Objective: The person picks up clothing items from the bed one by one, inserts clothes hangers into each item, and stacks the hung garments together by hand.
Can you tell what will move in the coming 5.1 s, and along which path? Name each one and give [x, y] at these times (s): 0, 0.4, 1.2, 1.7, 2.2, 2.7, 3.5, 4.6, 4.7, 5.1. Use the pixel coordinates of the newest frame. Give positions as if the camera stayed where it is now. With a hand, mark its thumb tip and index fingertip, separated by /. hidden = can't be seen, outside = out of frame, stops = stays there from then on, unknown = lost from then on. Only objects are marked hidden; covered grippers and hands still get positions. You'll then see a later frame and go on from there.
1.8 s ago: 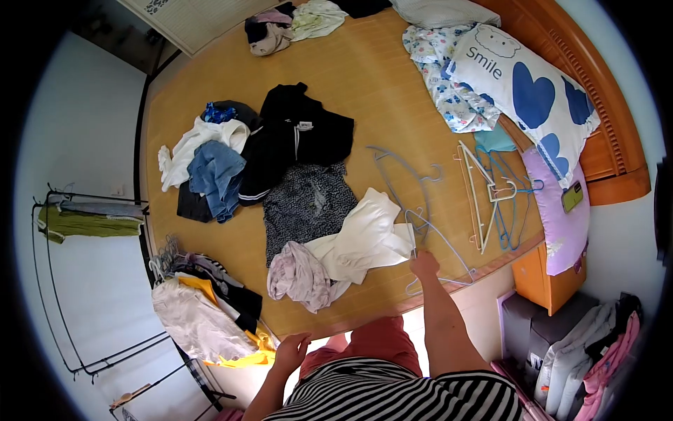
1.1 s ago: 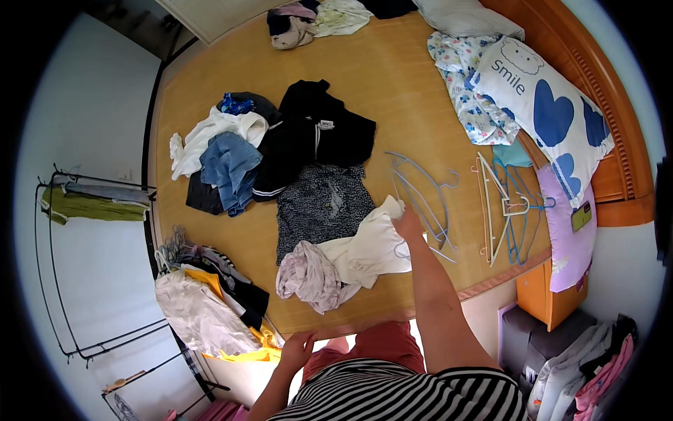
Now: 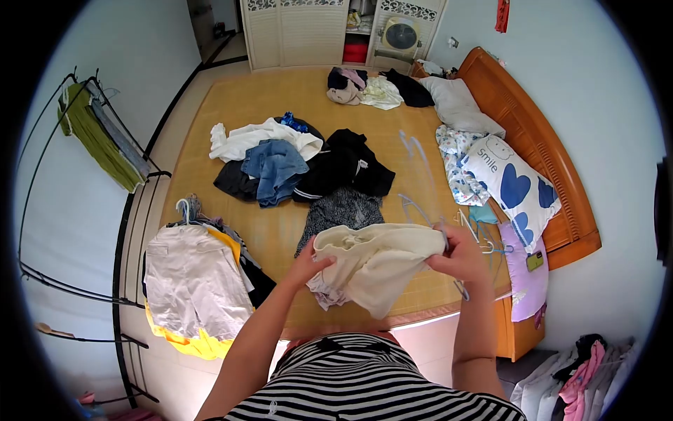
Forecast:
cream white shorts: [379, 261] [366, 260] [322, 269] [345, 270] [363, 304] [362, 300] [341, 287] [351, 291] [350, 290] [352, 301]
thin light blue hanger: [436, 210] [450, 219] [339, 214] [370, 200] [390, 220] [389, 221] [417, 250] [367, 245] [363, 235] [386, 252]
left hand: [332, 257]/[327, 239] [302, 222]/[305, 220] [330, 255]/[332, 245] [298, 250]/[304, 245] [348, 284]/[346, 281] [329, 287]/[332, 283] [308, 270]/[308, 268] [331, 283]/[331, 275] [325, 278]/[325, 273] [341, 283]/[340, 278]
right hand: [426, 260]/[428, 250] [435, 262]/[439, 253] [331, 257]/[335, 242] [378, 264]/[368, 253] [403, 298]/[396, 291] [401, 292]/[391, 287] [429, 237]/[418, 236] [383, 232]/[378, 228] [379, 245]/[372, 239] [351, 284]/[342, 280]

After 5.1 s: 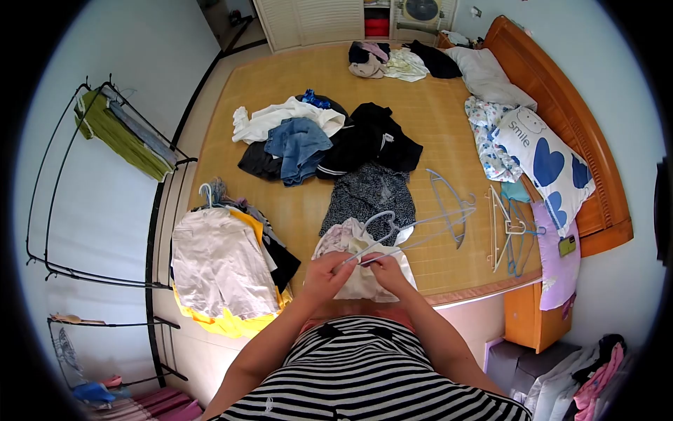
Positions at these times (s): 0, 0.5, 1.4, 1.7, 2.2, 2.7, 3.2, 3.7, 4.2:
cream white shorts: [370, 282] [370, 286] [365, 272] [366, 271] [360, 272] [353, 269] [353, 262] [360, 242] [352, 236]
thin light blue hanger: [402, 232] [411, 244] [369, 231] [369, 239] [366, 244] [339, 215] [348, 187] [378, 148] [361, 165]
left hand: [353, 264]/[352, 259] [355, 274]/[356, 271] [312, 263]/[311, 261] [313, 267]/[311, 263] [310, 265]/[309, 265] [290, 243]/[293, 244] [260, 207]/[270, 214] [272, 224]/[273, 221] [259, 220]/[266, 219]
right hand: [370, 264]/[361, 259] [374, 272]/[368, 265] [435, 252]/[437, 245] [437, 249]/[440, 238] [423, 240]/[425, 229] [414, 240]/[415, 237] [428, 230]/[425, 229] [450, 201]/[446, 211] [436, 192]/[430, 196]

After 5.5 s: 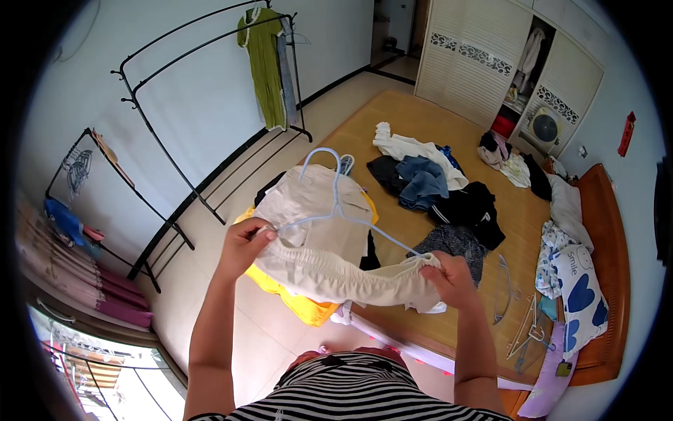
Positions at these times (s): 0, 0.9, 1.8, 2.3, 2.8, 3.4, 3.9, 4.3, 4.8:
cream white shorts: [342, 278] [304, 228] [313, 227] stops
thin light blue hanger: [338, 213] [331, 174] [342, 173] stops
left hand: [272, 234]/[272, 235] [258, 202]/[255, 205] [272, 228]/[266, 220] [271, 273]/[267, 265] [307, 314]/[303, 307] [358, 319]/[352, 312] [393, 321]/[390, 315] [421, 302]/[419, 295] [426, 307]/[426, 300]
right hand: [421, 270]/[420, 264] [355, 207]/[353, 214] [366, 201]/[370, 202] [380, 236]/[383, 234] [413, 301]/[414, 300] [449, 283]/[448, 282] [478, 268]/[484, 272] [475, 258]/[473, 259] [459, 270]/[462, 266]

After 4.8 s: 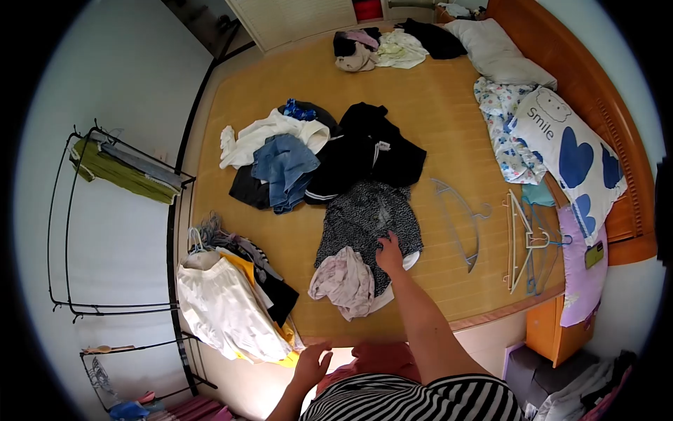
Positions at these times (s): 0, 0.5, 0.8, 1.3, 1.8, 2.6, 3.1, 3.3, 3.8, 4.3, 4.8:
gray-blue plastic hanger: [460, 221] [460, 221] [460, 221] [460, 221] [460, 221] [460, 221] [460, 221] [460, 221] [461, 220] [451, 220] [418, 278]
black and white speckled blouse: [368, 223] [368, 223] [368, 222] [365, 233] [372, 265] [367, 271] [388, 266] [395, 255] [399, 260] [399, 262] [361, 282]
left hand: [330, 355]/[329, 345] [315, 365]/[313, 356] [321, 357]/[320, 346] [330, 345]/[329, 334] [337, 344]/[336, 334] [343, 290]/[331, 272] [366, 253]/[361, 235] [376, 252]/[378, 242] [377, 265]/[374, 257] [372, 251]/[370, 244] [318, 256]/[315, 246]
right hand: [379, 248]/[381, 239] [369, 246]/[372, 243] [380, 230]/[392, 226] [378, 290]/[382, 283] [395, 257]/[401, 257] [359, 289]/[360, 277] [404, 301]/[397, 291] [413, 293]/[405, 284] [475, 241]/[484, 237] [461, 241]/[462, 236] [481, 289]/[476, 276]

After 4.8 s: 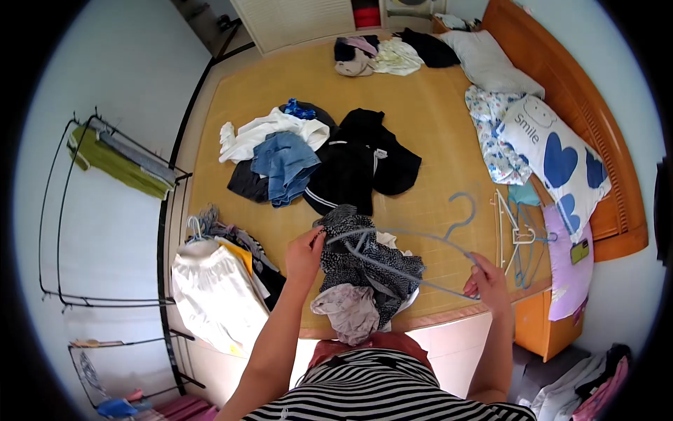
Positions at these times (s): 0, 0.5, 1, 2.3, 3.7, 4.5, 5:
gray-blue plastic hanger: [415, 258] [341, 294] [325, 282] [313, 284] [276, 286] [261, 280] [218, 188]
black and white speckled blouse: [361, 265] [304, 300] [265, 335] [308, 311] [296, 309] [278, 313] [242, 286]
left hand: [323, 236]/[320, 228] [301, 290]/[298, 279] [273, 294]/[266, 280] [270, 318]/[264, 306] [259, 310]/[256, 301] [235, 300]/[222, 285] [167, 271]/[141, 251]
right hand: [473, 267]/[468, 257] [377, 307]/[369, 296] [398, 293]/[399, 287] [374, 258]/[371, 244] [327, 301]/[329, 287] [335, 283]/[339, 275] [324, 174]/[308, 169]

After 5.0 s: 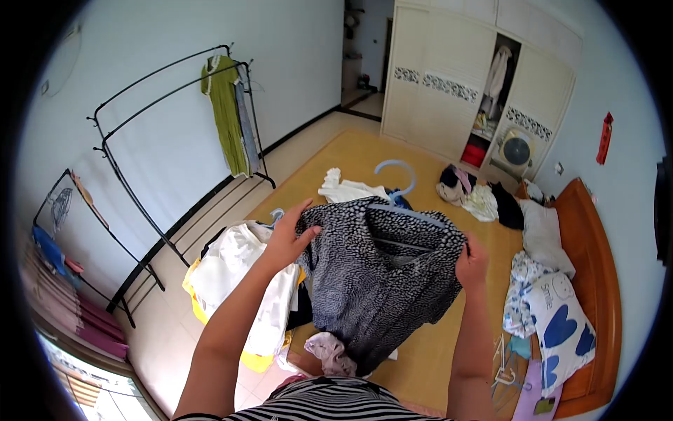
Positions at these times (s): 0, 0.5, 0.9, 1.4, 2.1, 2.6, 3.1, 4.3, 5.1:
gray-blue plastic hanger: [400, 214] [404, 154] [359, 147] [165, 191] [117, 275] [217, 242] [266, 232] [275, 232] [275, 232]
black and white speckled blouse: [376, 274] [367, 228] [325, 240] [171, 293] [123, 316] [197, 278] [235, 258] [241, 279] [241, 277]
left hand: [318, 228]/[309, 199] [288, 195]/[286, 182] [232, 199]/[234, 189] [107, 242]/[114, 231] [76, 277]/[78, 272] [171, 235]/[174, 234] [223, 217]/[225, 217] [214, 263]/[212, 254] [198, 258]/[199, 253]
right hand: [461, 244]/[457, 237] [473, 180]/[467, 177] [450, 178]/[441, 172] [240, 244]/[235, 235] [155, 319]/[155, 312] [236, 278]/[237, 275] [284, 255]/[283, 253] [271, 336]/[275, 334] [291, 280]/[298, 283]

